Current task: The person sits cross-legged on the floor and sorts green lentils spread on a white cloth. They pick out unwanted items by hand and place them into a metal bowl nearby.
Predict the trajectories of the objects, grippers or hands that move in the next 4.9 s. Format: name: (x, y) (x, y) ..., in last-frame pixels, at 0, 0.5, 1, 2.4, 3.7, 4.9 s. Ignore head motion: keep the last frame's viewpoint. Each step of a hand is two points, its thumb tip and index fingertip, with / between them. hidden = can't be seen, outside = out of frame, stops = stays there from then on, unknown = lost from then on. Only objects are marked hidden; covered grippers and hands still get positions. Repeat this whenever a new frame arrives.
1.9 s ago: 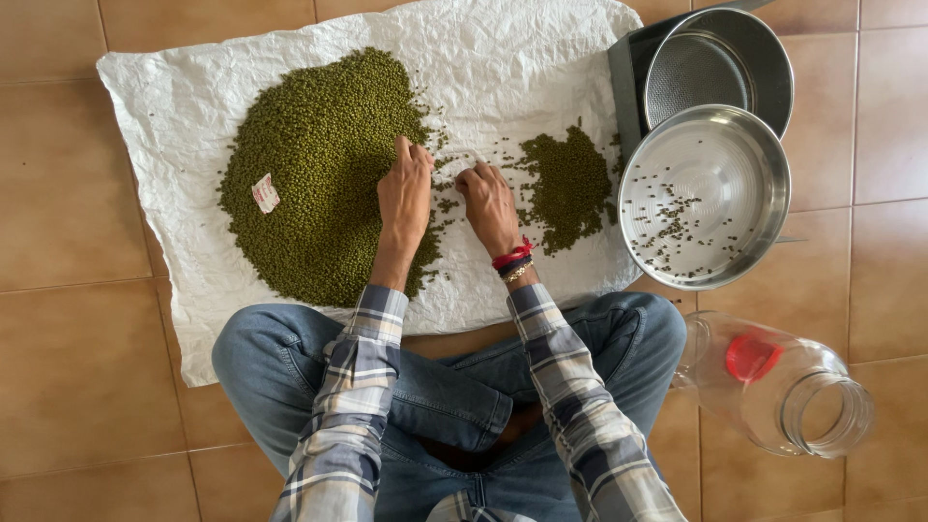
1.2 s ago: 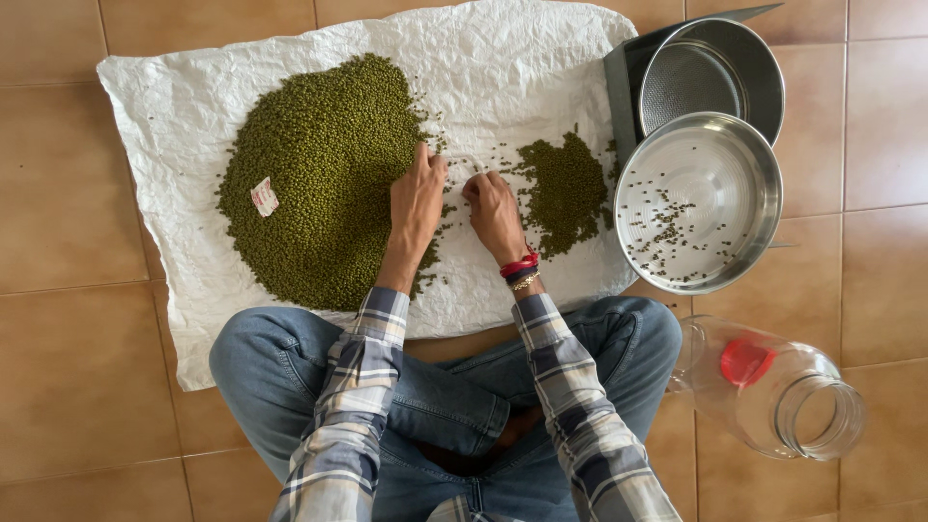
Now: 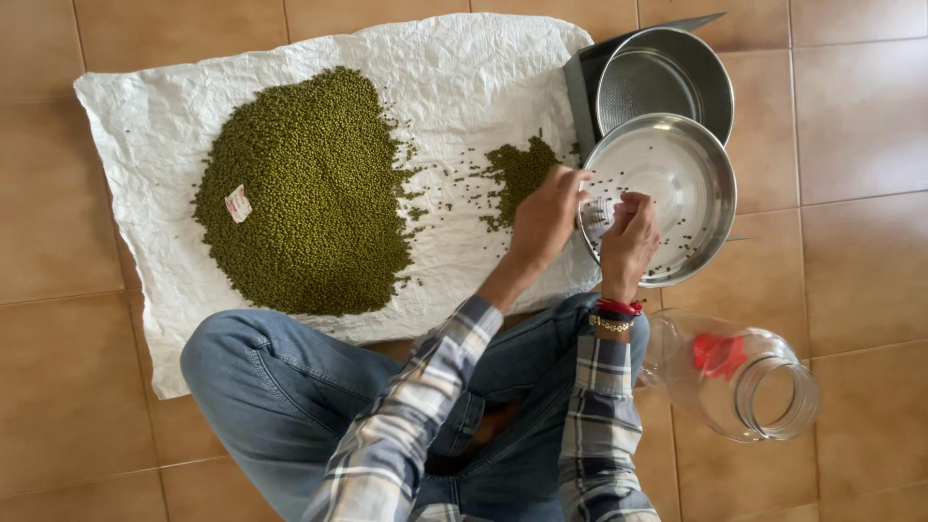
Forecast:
small heap of green lentils: (519, 174) (539, 192) stops
left hand: (583, 190)/(585, 171) (512, 197)/(477, 166) (496, 208)/(456, 176) (530, 246)/(490, 215) (432, 194)/(426, 151) (386, 183)/(386, 159)
right hand: (628, 205)/(627, 200) (604, 196)/(604, 187) (618, 194)/(608, 190) (626, 191)/(609, 186) (605, 198)/(587, 205) (428, 284)/(449, 236)

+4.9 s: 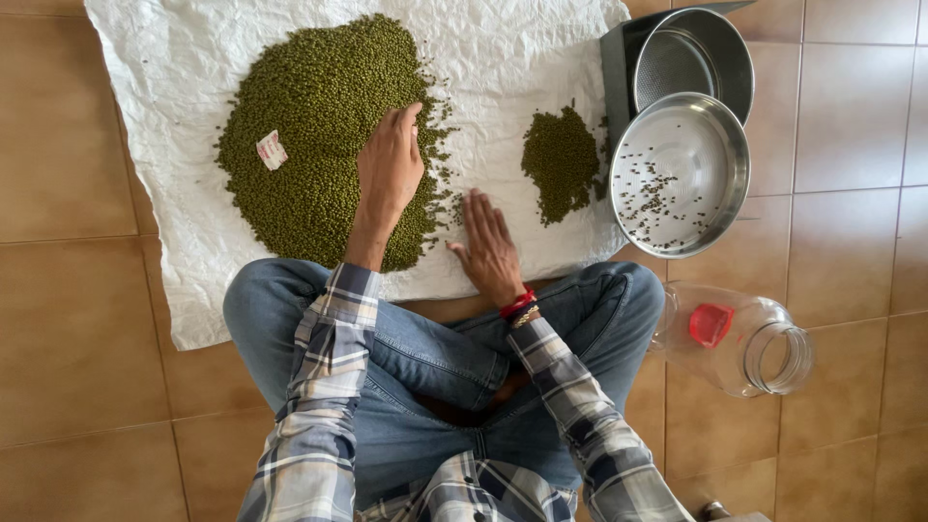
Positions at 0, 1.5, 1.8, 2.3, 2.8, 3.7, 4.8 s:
left hand: (410, 131)/(413, 105) (444, 152)/(430, 157) (454, 176)/(441, 170) (449, 184)/(444, 182) (446, 177)/(439, 173) (444, 202)/(445, 206) (442, 202)/(436, 203)
right hand: (448, 240)/(472, 193) (491, 180)/(497, 182) (500, 182)/(498, 191) (485, 199)/(487, 194) (490, 199)/(497, 199) (479, 221)/(484, 215) (480, 220)/(486, 213)

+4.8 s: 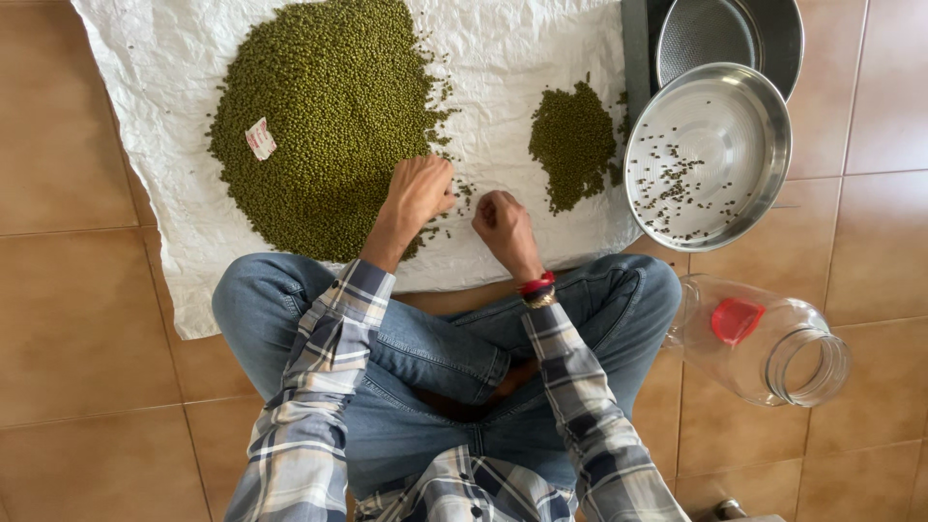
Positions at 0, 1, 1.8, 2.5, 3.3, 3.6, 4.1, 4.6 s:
left hand: (439, 193)/(434, 194) (487, 160)/(461, 129) (492, 171)/(458, 134) (504, 175)/(490, 152) (437, 66)/(423, 72) (429, 66)/(419, 57) (680, 190)/(682, 173) (480, 135)/(473, 131)
right hand: (477, 213)/(483, 206) (627, 176)/(632, 164) (583, 166)/(583, 156) (581, 163)/(579, 154) (574, 164)/(574, 158) (573, 164)/(573, 158) (557, 168)/(558, 160) (563, 168)/(565, 161)

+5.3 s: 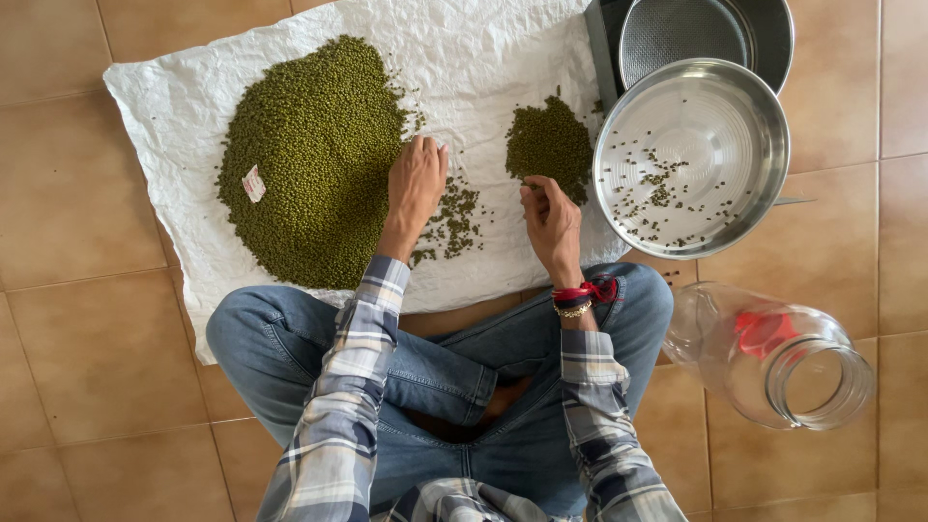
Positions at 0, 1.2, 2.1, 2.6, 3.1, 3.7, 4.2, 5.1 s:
left hand: (444, 147)/(432, 151) (657, 208)/(665, 172) (421, 202)/(427, 193) (417, 189)/(409, 203) (434, 204)/(429, 198) (438, 187)/(425, 188) (648, 180)/(640, 190) (422, 238)/(422, 230)
right hand: (524, 189)/(529, 181) (519, 196)/(527, 188) (491, 209)/(492, 198) (494, 209)/(497, 197) (497, 209)/(499, 197) (502, 211)/(506, 197) (496, 213)/(501, 200) (459, 237)/(458, 226)

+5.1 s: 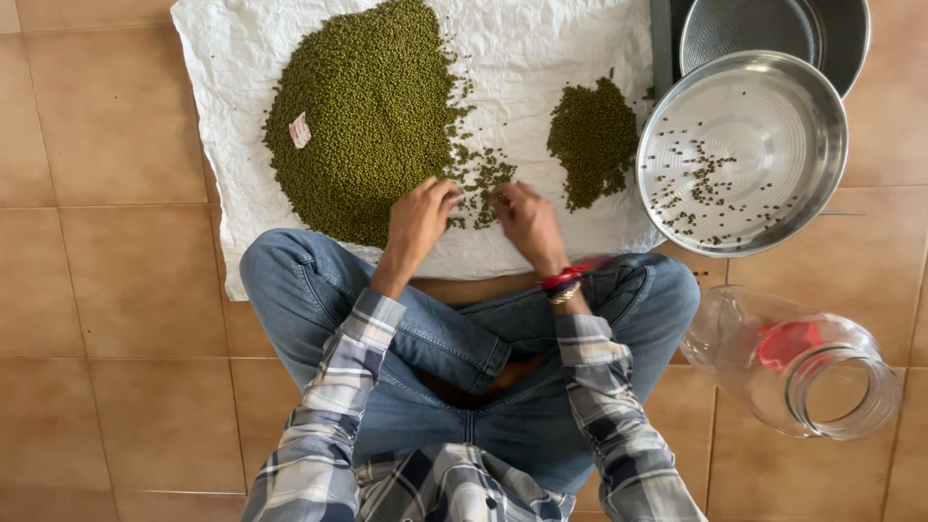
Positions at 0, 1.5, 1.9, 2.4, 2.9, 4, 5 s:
left hand: (456, 202)/(457, 194) (442, 195)/(436, 206) (454, 211)/(450, 208) (453, 188)/(456, 175) (448, 168)/(454, 161) (455, 172)/(455, 169) (461, 182)/(456, 178)
right hand: (495, 205)/(495, 195) (490, 221)/(492, 215) (489, 239)/(485, 234) (635, 200)/(629, 188) (549, 198)/(552, 188) (499, 195)/(505, 203) (619, 179)/(622, 174)

